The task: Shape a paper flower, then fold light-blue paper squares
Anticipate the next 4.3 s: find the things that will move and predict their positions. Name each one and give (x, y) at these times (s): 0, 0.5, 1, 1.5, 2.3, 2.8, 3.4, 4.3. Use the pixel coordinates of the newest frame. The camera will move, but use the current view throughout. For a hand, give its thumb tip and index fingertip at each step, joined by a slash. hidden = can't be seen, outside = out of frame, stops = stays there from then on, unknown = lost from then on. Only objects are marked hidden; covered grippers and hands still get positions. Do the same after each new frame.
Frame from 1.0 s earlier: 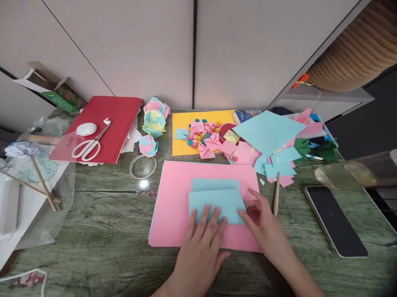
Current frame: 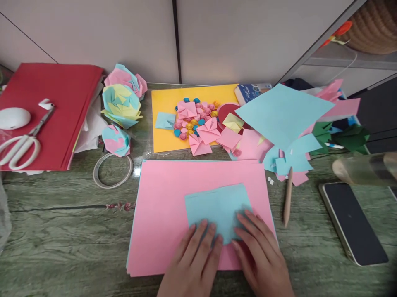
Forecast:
left hand: (215, 262)/(223, 239) (213, 256)/(222, 237) (211, 255)/(221, 235) (213, 258)/(221, 235) (212, 251)/(221, 234) stops
right hand: (239, 245)/(234, 233) (236, 243)/(231, 222) (236, 240)/(229, 219) stops

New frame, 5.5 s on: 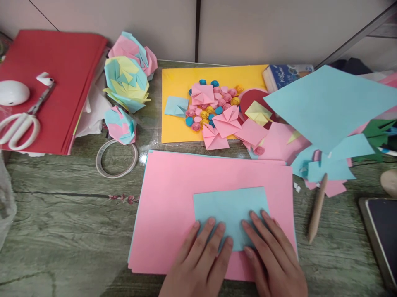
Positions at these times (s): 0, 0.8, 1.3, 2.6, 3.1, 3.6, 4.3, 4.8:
light-blue paper sheet: (231, 219) (231, 219) (233, 223) (237, 232) (237, 233) (239, 235) (237, 237) outside
left hand: (221, 262)/(231, 241) (221, 261)/(232, 239) (208, 224)/(215, 216) (209, 265)/(215, 216) (208, 264)/(216, 219) (207, 264)/(216, 221) (200, 268)/(225, 242) outside
right hand: (247, 249)/(243, 225) (249, 251)/(242, 226) (247, 253)/(242, 227) (256, 279)/(262, 254) (280, 285)/(278, 260) (327, 286)/(307, 257) (232, 264)/(223, 246) outside

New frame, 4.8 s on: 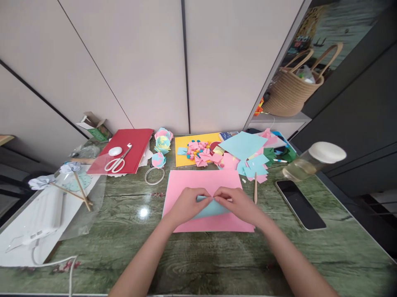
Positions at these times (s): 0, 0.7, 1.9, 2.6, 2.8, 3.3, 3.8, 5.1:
light-blue paper sheet: (212, 208) (203, 208) (212, 208) (221, 200) (220, 196) (213, 221) (204, 209) (220, 208)
left hand: (210, 199)/(213, 202) (196, 189)/(197, 194) (201, 193)/(204, 190) (190, 195)/(192, 196) (189, 186)/(191, 187) (207, 201)/(210, 201) (195, 192)/(196, 194) (186, 195)/(192, 197)
right hand: (217, 198)/(214, 202) (230, 190)/(234, 195) (217, 194)/(217, 197) (229, 184)/(229, 188) (230, 184)/(229, 187) (213, 199)/(211, 201) (231, 193)/(231, 197) (228, 190)/(228, 194)

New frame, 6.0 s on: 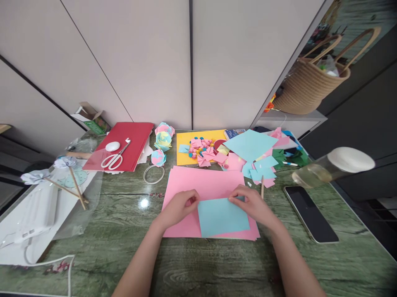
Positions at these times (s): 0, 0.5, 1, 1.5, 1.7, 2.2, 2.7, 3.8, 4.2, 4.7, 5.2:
light-blue paper sheet: (223, 216) (218, 213) (220, 228) (213, 213) (216, 213) (211, 234) (220, 218) (212, 219) (213, 211) (210, 230) (223, 207)
left hand: (196, 202)/(198, 205) (207, 200)/(206, 200) (213, 206)/(213, 209) (202, 198)/(202, 201) (203, 197)/(203, 200) (211, 210)/(212, 211) (197, 204)/(199, 206) (205, 200)/(205, 202) (200, 196)/(200, 198) (207, 209)/(210, 210) (191, 195)/(193, 196)
right hand: (232, 197)/(232, 201) (228, 197)/(226, 198) (220, 205)/(219, 205) (243, 193)/(242, 195) (229, 198)/(228, 199) (213, 211)/(214, 213) (228, 202)/(229, 205) (231, 203)/(231, 207) (230, 198)/(227, 194) (213, 210)/(215, 212) (234, 197)/(235, 202)

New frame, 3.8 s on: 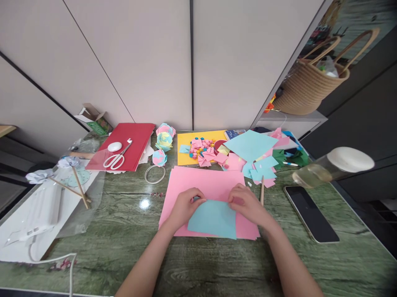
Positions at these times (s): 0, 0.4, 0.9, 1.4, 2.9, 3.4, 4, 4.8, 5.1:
light-blue paper sheet: (213, 218) (213, 210) (211, 229) (223, 207) (239, 228) (213, 235) (217, 215) stops
left hand: (205, 199)/(206, 201) (200, 195)/(200, 197) (208, 208)/(210, 209) (192, 194)/(194, 195) (205, 201)/(205, 201) (211, 210)/(215, 193) (195, 192)/(194, 189) (203, 201)/(213, 190) (203, 200)/(213, 190)
right hand: (231, 203)/(231, 206) (231, 197)/(228, 194) (214, 209)/(215, 211) (235, 196)/(235, 201) unknown

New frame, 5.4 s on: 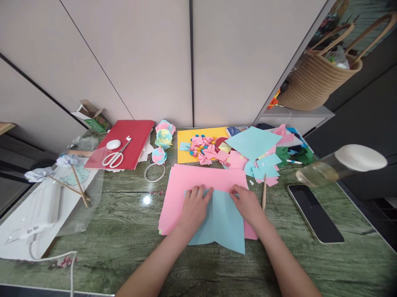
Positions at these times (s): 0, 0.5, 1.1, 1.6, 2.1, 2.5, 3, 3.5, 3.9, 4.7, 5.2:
light-blue paper sheet: (215, 216) (218, 213) (216, 211) (212, 207) (212, 202) (212, 199) (211, 195) (211, 192) (212, 192) (216, 191) (218, 194)
left hand: (204, 200)/(213, 189) (208, 200)/(211, 186) (208, 198)/(207, 184) (203, 195)/(206, 188) (207, 198)/(205, 184) (207, 197)/(206, 185) (208, 198)/(205, 184) (209, 199)/(205, 182) (210, 199)/(205, 182) (212, 202)/(207, 183) (213, 202)/(207, 183)
right hand: (233, 194)/(230, 194) (233, 189)/(231, 187) (238, 193)/(237, 195) (237, 190)/(235, 181) (239, 191)/(235, 181) (239, 189)/(237, 175) (237, 190)/(232, 177) (239, 188)/(236, 173) (239, 189)/(235, 176) (242, 192)/(238, 176) (246, 196)/(242, 176)

